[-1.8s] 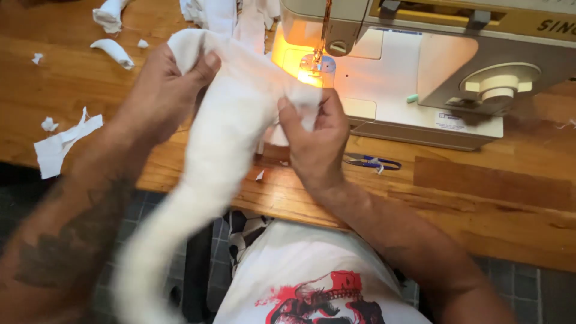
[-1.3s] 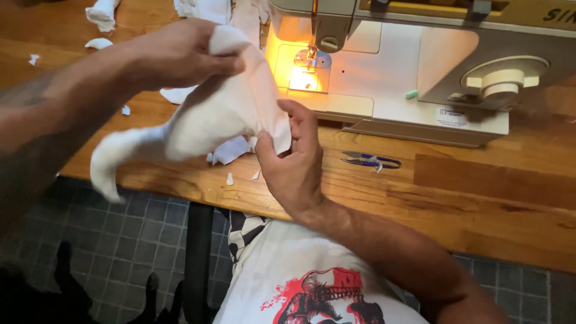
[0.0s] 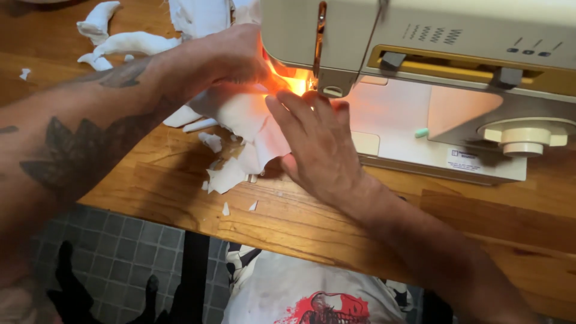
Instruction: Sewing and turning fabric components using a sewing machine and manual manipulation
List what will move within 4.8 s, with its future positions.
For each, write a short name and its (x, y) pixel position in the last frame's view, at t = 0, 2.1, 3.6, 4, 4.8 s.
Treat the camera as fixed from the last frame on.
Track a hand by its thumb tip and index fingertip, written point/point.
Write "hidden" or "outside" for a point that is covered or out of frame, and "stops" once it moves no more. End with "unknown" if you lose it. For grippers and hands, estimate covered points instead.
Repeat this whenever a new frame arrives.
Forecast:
long stuffed white fabric horn with flat base: (236, 110) (192, 108) (208, 90) (217, 88) (209, 82)
left hand: (278, 93)/(274, 72) (252, 164)/(266, 94) (263, 155)/(267, 93) (257, 157)/(276, 95) (269, 130)/(270, 76)
right hand: (297, 157)/(273, 102) (325, 178)/(289, 143) (293, 171)/(302, 116) (294, 171)/(306, 111) (298, 151)/(329, 120)

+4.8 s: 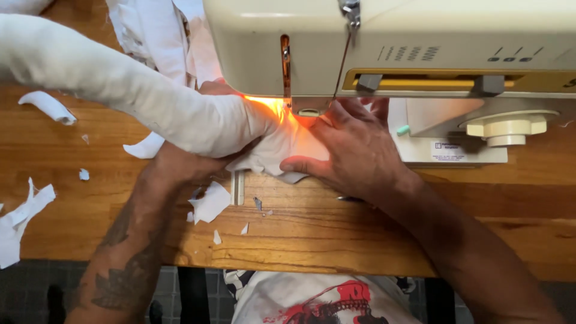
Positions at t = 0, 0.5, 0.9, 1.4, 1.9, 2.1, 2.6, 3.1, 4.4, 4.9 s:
long stuffed white fabric horn with flat base: (176, 112) (184, 109) (187, 112) (190, 105) (177, 106) (181, 101) (189, 100) (201, 103) (209, 115) (192, 116)
left hand: (249, 154)/(240, 94) (253, 155)/(231, 92) (257, 152)/(233, 89) (258, 148)/(232, 90) (265, 141)/(230, 84) (256, 148)/(217, 82) (261, 144)/(229, 97) (277, 156)/(218, 102) (248, 151)/(119, 92) (250, 124)/(225, 97)
right hand: (284, 168)/(309, 128) (286, 156)/(319, 127) (339, 92)/(359, 116) (347, 100)/(351, 114) (304, 164)/(287, 140) (292, 161)/(278, 150) (293, 168)/(288, 162) (289, 173)/(286, 167) (287, 177)/(280, 169) (288, 183)/(280, 169)

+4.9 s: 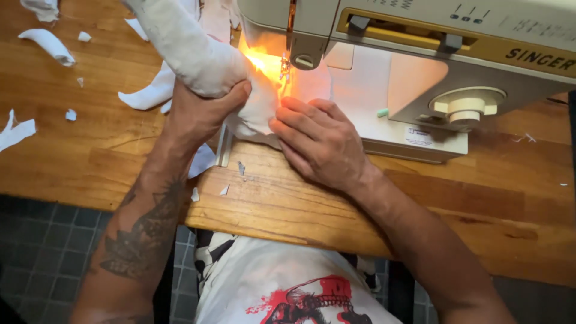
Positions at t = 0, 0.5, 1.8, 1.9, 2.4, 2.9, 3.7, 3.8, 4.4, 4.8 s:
long stuffed white fabric horn with flat base: (200, 59) (204, 42) (214, 35) (216, 34) (215, 31) (215, 28) (212, 21) stops
left hand: (251, 81)/(232, 54) (250, 89)/(244, 47) (254, 80)/(249, 35) (251, 82)/(248, 34) (247, 76)/(244, 18) (252, 72)/(244, 33) (251, 58)/(235, 49) (250, 56)/(245, 28) (252, 56)/(232, 57) (254, 57)/(232, 56)
right hand: (278, 137)/(272, 123) (286, 135)/(276, 124) (281, 125)/(282, 106) (282, 124)/(285, 108) (278, 122)/(286, 91) (272, 122)/(297, 93) (281, 101)/(283, 99) (279, 105)/(281, 99) (261, 133)/(285, 106) (294, 118)/(289, 117)

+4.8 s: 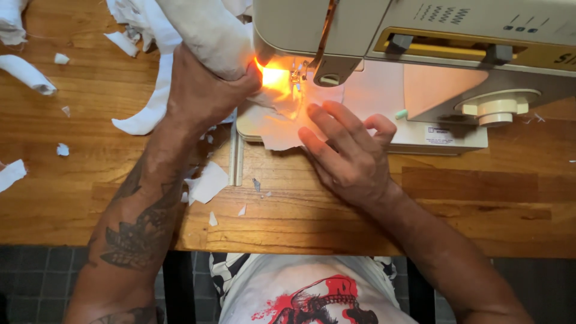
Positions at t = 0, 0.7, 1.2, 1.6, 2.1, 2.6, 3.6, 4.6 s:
long stuffed white fabric horn with flat base: (209, 34) (214, 35) (208, 36) (208, 35) (213, 35) (219, 22) outside (175, 64)
left hand: (257, 68)/(233, 71) (260, 72)/(234, 62) (260, 68)/(234, 55) (266, 68)/(227, 69) (275, 77)/(236, 61) (257, 41)/(231, 45) (261, 2)/outside (224, 81)/(230, 82)
right hand: (311, 135)/(306, 134) (265, 165)/(287, 125) (257, 161)/(284, 110) (272, 146)/(317, 101) (274, 144)/(317, 87) (280, 152)/(321, 89) (303, 229)/(299, 211) (306, 238)/(294, 205)

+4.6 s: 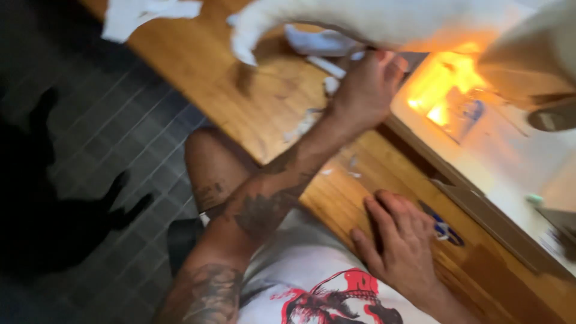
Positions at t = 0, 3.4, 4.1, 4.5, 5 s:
long stuffed white fabric horn with flat base: (378, 20) (332, 77) (329, 74) (292, 67) (292, 66)
blue thread snips: (441, 226) (441, 226) (441, 226) (437, 225) (462, 132)
left hand: (405, 62)/(399, 67) (474, 99)/(470, 81) (454, 82)/(466, 63) (433, 59)/(430, 59) (440, 63)/(437, 59)
right hand: (355, 233)/(369, 200) outside (535, 133)/(539, 133) (433, 240)/(444, 235) (440, 149)/(479, 127)

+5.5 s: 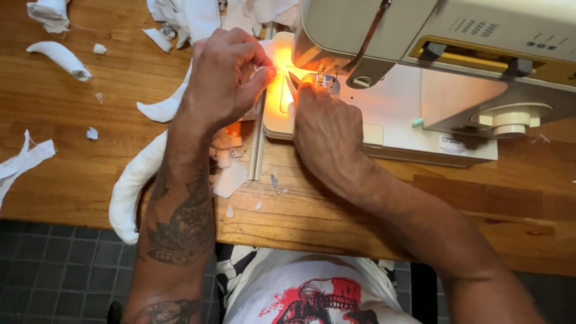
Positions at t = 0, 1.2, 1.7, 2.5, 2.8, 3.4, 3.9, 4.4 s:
long stuffed white fabric horn with flat base: (155, 153) (260, 233) (286, 277) (287, 261) (292, 264) (299, 259) (292, 256) (295, 251)
blue thread snips: (294, 86) hidden (386, 201) (386, 201) (386, 201) hidden hidden hidden
left hand: (272, 72)/(267, 71) (285, 254)/(252, 156) (292, 225)/(294, 153) (285, 174)/(284, 174) (286, 172)/(275, 166) (289, 169)/(273, 164) (263, 164)/(256, 162) (274, 171)/(262, 162)
right hand: (309, 108)/(310, 103) (300, 230)/(317, 150) (344, 239)/(320, 194) (353, 179)/(336, 183) (327, 245)/(330, 175) (348, 187)/(353, 182) (331, 217)/(342, 172) (335, 195)/(333, 184)

